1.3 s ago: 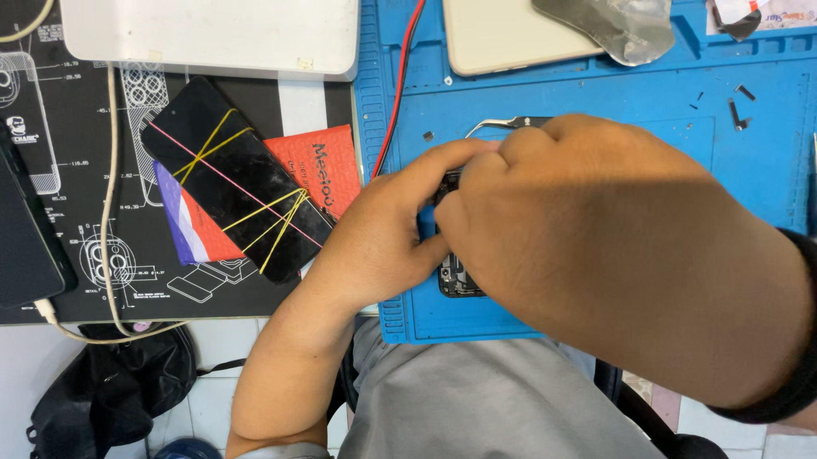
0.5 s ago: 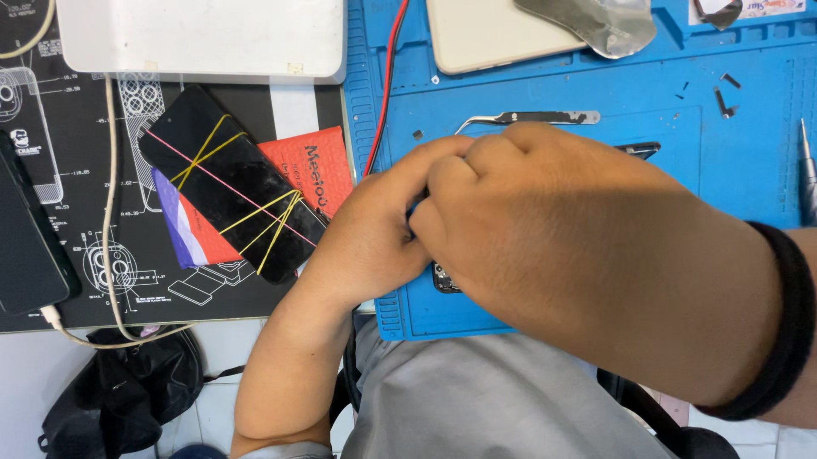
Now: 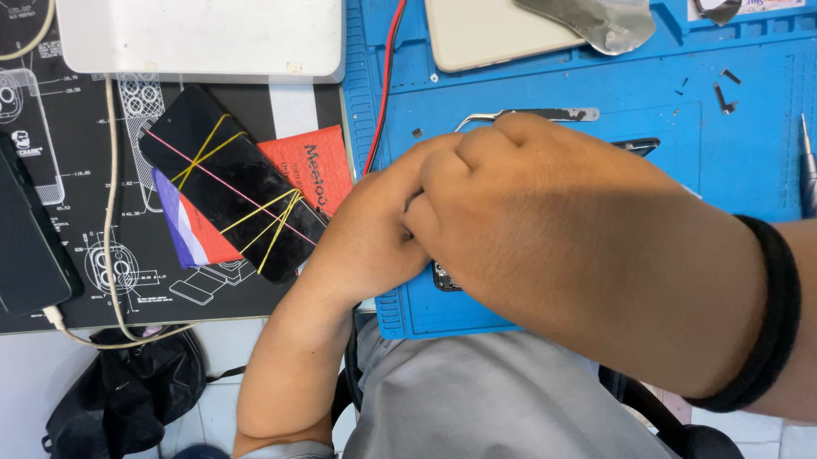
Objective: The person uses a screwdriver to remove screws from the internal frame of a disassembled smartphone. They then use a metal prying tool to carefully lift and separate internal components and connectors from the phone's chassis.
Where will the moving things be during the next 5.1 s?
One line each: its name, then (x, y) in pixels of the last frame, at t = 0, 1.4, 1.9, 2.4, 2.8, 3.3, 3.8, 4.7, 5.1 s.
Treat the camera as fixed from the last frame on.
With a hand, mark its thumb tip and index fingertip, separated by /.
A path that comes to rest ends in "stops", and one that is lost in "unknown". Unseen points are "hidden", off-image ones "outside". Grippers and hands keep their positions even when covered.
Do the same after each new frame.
opened smartphone with raised screen: (446, 274) (538, 227) (538, 230) (535, 228) (536, 227) (546, 226) (538, 225) stops
precision screwdriver with black cap: hidden outside (787, 187) (787, 221) (728, 233) stops
precision screwdriver with silver cap: (809, 176) (809, 176) (809, 176) (809, 176) (809, 176) (809, 176) (807, 200) (778, 207) (778, 207)
left hand: (456, 216)/(473, 137) (500, 251)/(473, 129) (480, 224)/(449, 122) (477, 222)/(428, 107) (489, 243)/(448, 134) (476, 238)/(474, 184) (476, 238)/(470, 189) (465, 232)/(462, 182) (466, 234)/(464, 187)
right hand: (492, 242)/(490, 227) outside (802, 191)/outside (808, 250)/outside (750, 262)/(784, 260) outside outside outside outside

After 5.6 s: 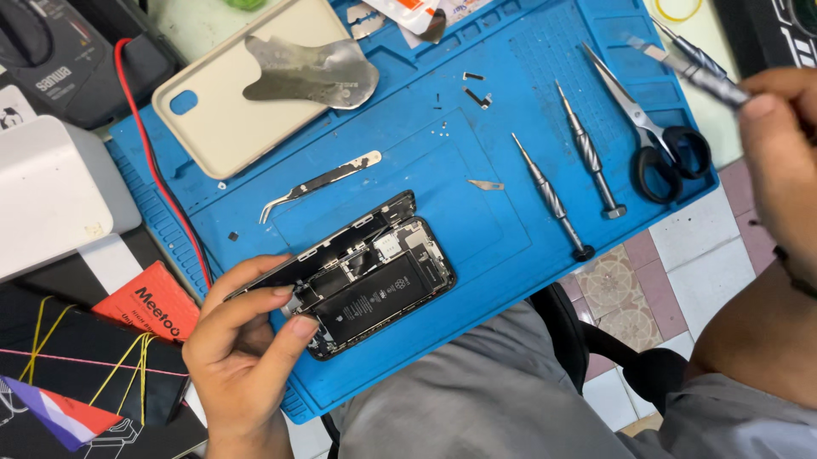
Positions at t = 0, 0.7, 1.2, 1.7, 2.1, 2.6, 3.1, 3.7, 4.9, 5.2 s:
opened smartphone with raised screen: (364, 280) (362, 285) (339, 295) (333, 300) (343, 298) (342, 300) (342, 300) (343, 300) (318, 311) (303, 323)
precision screwdriver with green cap: (715, 84) (550, 144) (464, 269) (417, 283) (419, 283) (421, 289) (421, 290) (419, 290) (436, 266) (319, 313)
left hand: (312, 323)/(285, 289) (319, 330)/(294, 308) (324, 336)/(308, 311) (319, 330)/(307, 306) (324, 327)/(311, 309) (324, 330)/(310, 313) (326, 331)/(313, 314) (328, 337)/(313, 318) (254, 316)/(276, 288) (235, 324)/(272, 293)
right hand: (696, 135)/(707, 115) (557, 148)/(567, 128) (493, 263)/(486, 253) (441, 274)/(443, 264) (445, 274)/(446, 263) (448, 278)/(447, 267) (449, 280)/(448, 270) (445, 283)/(443, 266) (484, 276)/(465, 240) (362, 310)/(339, 289)

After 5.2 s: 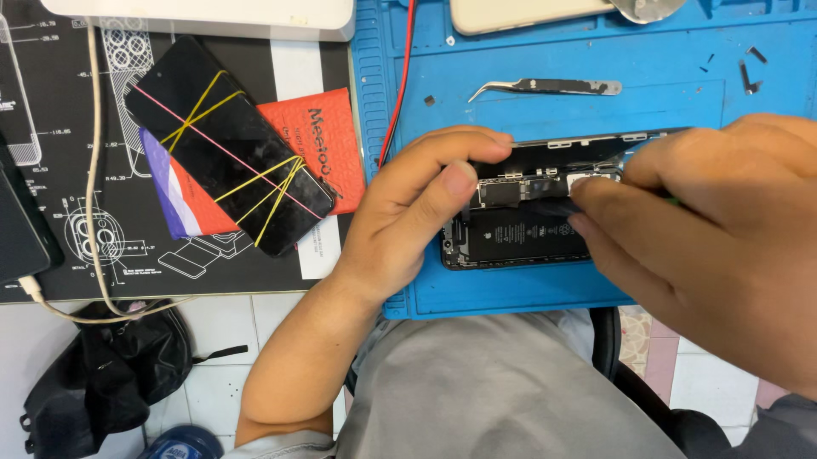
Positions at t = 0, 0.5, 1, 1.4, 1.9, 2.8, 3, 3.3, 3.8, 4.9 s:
opened smartphone with raised screen: (530, 210) (514, 212) (498, 218) (467, 233) (468, 237) (485, 237) (488, 242) (470, 244) (475, 240) (457, 254)
precision screwdriver with green cap: (559, 208) (534, 185) hidden hidden hidden hidden hidden hidden hidden hidden
left hand: (462, 175)/(494, 164) (463, 180)/(492, 168) (447, 169)/(492, 166) (438, 165)/(487, 161) (437, 162)/(489, 161) (468, 210)/(481, 146) (476, 207)/(482, 146) (439, 199)/(479, 146) (457, 194)/(474, 119) (473, 201)/(480, 110)
right hand: (586, 229)/(585, 195) (561, 217)/(556, 188) (571, 224)/(579, 216) (552, 227)/(530, 208) (574, 224)/(563, 206) (569, 225)/(551, 198) (554, 225)/(531, 190) (598, 249)/(568, 207) (571, 231)/(545, 194) (546, 241)/(541, 227)

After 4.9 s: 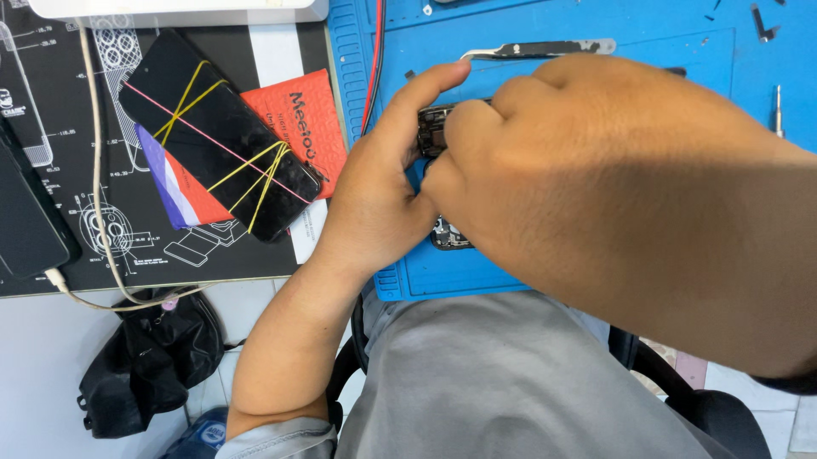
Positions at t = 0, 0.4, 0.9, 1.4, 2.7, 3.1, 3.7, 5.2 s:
opened smartphone with raised screen: (447, 229) (447, 219) (454, 208) (452, 217) (458, 218) (540, 182) (548, 174) (534, 170)
precision screwdriver with green cap: hidden hidden hidden hidden hidden outside outside (605, 198)
left hand: (462, 175)/(459, 76) (469, 172)/(458, 80) (442, 210)/(459, 93) (446, 194)/(466, 108) (465, 172)/(476, 121) (485, 198)/(486, 142) (488, 197)/(485, 163) (499, 208)/(496, 182)
right hand: (533, 209)/(527, 194) (560, 204)/(552, 182) (544, 206)/(548, 189) (514, 182)/(543, 166) (544, 214)/(520, 183) outside outside (629, 196)/(636, 192)

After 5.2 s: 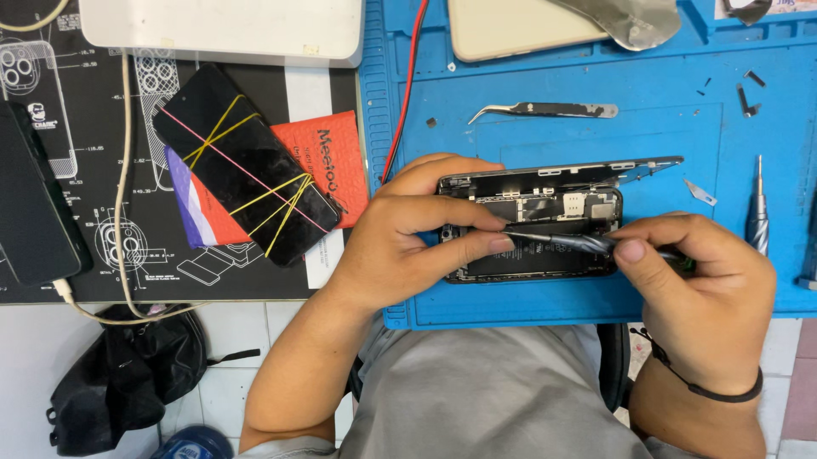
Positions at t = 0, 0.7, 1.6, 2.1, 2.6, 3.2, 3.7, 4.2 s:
opened smartphone with raised screen: (534, 221) (538, 222) (537, 225) (537, 225) (537, 225) (527, 230) (488, 234) (485, 233)
precision screwdriver with green cap: (596, 245) (594, 248) (593, 245) (594, 245) (594, 245) (570, 221) (502, 212) (496, 209)
left hand: (500, 251)/(499, 229) (500, 259)/(497, 235) (498, 257)/(498, 229) (500, 257)/(496, 232) (501, 262)/(496, 230) (420, 228)/(484, 173) (406, 225)/(480, 172) (411, 224)/(482, 174)
right hand: (618, 245)/(624, 241) (612, 248)/(623, 241) (611, 247)/(625, 240) (609, 247)/(623, 239) (611, 247)/(625, 240) (591, 240)/(602, 216) (532, 223)/(532, 198) (529, 214)/(536, 205)

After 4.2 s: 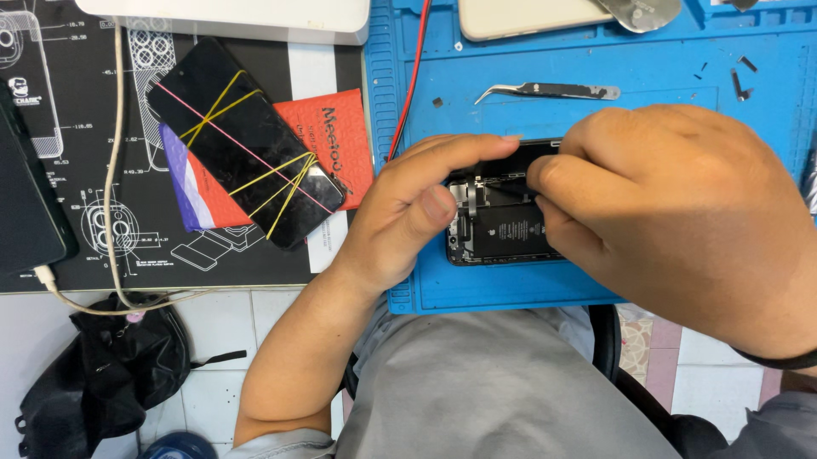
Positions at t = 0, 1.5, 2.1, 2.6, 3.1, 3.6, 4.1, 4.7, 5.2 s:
opened smartphone with raised screen: (511, 210) (482, 234) (501, 224) (578, 203) (569, 209) (564, 209) (553, 210) stops
precision screwdriver with green cap: (517, 189) hidden hidden outside (813, 146) (660, 249) (599, 233) stops
left hand: (442, 197)/(502, 155) (436, 201)/(482, 151) (471, 218)/(493, 152) (514, 252)/(520, 191) (514, 249)/(519, 205) (518, 239)/(521, 205) (512, 240)/(519, 203) (513, 242)/(516, 217) (514, 243)/(519, 215)
right hand: (550, 194)/(559, 184) (534, 202)/(536, 173) (592, 221)/(601, 200) outside (814, 156)/outside (681, 257)/(699, 248) (624, 233)/(628, 230) stops

